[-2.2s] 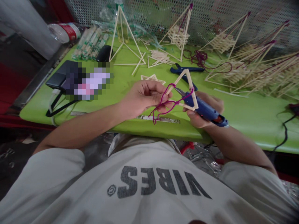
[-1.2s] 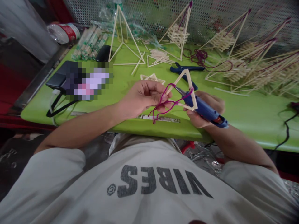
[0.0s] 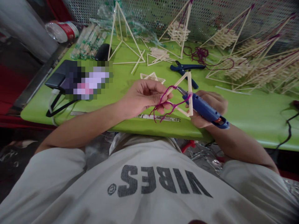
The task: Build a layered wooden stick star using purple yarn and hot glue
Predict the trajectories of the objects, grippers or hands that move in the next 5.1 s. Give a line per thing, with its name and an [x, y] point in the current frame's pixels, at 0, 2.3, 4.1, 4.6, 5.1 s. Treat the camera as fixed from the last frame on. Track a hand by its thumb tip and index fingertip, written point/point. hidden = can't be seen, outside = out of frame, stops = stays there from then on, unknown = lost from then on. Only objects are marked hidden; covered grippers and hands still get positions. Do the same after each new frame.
wooden stick triangle with purple yarn: [181, 96] [167, 70] [174, 80] [172, 74] [172, 73]
blue hot glue gun: [204, 109] hidden [225, 99] [208, 91] [199, 99]
left hand: [173, 97]/[168, 97] [153, 89]/[161, 83] [167, 83]/[159, 84] [164, 80]/[157, 83] [163, 79]/[157, 81]

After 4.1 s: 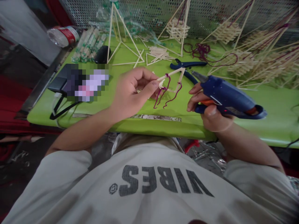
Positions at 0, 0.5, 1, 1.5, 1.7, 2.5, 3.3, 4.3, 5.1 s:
wooden stick triangle with purple yarn: [171, 80] [169, 73] [169, 72] [168, 69] [167, 68] [164, 62] [162, 56] [170, 119] [172, 120]
blue hot glue gun: [225, 97] [207, 89] [198, 97] [194, 101] [191, 103] [186, 106] [204, 102] [220, 121] [214, 123]
left hand: [164, 83]/[157, 83] [161, 80]/[155, 83] [160, 79]/[155, 80] [159, 74]/[155, 80] [158, 75]/[154, 79] [157, 70]/[153, 76] [152, 67]/[149, 74] [159, 107]/[154, 106] [158, 106]/[159, 108]
right hand: [205, 110]/[192, 100] [198, 103]/[178, 95] [191, 109]/[173, 102] [193, 110]/[169, 105] [190, 113]/[168, 107] [187, 117]/[162, 111] [196, 115]/[177, 110] [221, 140]/[190, 122] [213, 142]/[193, 129]

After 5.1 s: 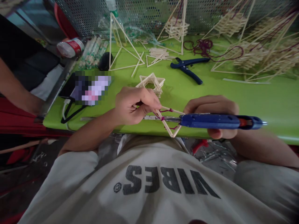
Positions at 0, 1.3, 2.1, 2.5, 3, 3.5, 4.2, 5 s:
wooden stick triangle with purple yarn: [171, 119] [171, 119] [172, 119] [172, 119] [172, 120] [171, 118] [170, 111] [164, 81]
blue hot glue gun: [215, 121] [214, 122] [216, 119] [215, 118] [213, 118] [212, 117] [213, 114] [215, 95]
left hand: [155, 106]/[158, 108] [160, 110]/[163, 109] [160, 113]/[164, 110] [159, 111]/[163, 109] [158, 112]/[165, 110] [157, 108]/[161, 110] [156, 104]/[160, 106] [154, 88]/[155, 85]
right hand: [213, 140]/[193, 128] [214, 146]/[203, 126] [214, 139]/[204, 125] [213, 143]/[201, 126] [215, 139]/[200, 125] [215, 139]/[199, 124] [210, 135]/[199, 124] [196, 113]/[189, 105]

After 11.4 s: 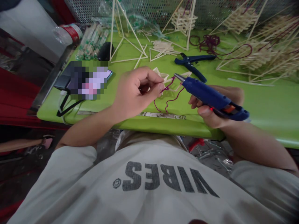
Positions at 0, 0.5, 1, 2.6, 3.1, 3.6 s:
wooden stick triangle with purple yarn: [175, 81] [172, 75] [175, 87] [179, 93] [180, 93] [179, 96]
blue hot glue gun: hidden hidden [223, 97] [218, 104] hidden hidden
left hand: [169, 84]/[160, 85] [164, 76]/[157, 79] [169, 82]/[162, 86] [173, 88]/[164, 90] [167, 91]/[164, 89] [167, 95]/[166, 91]

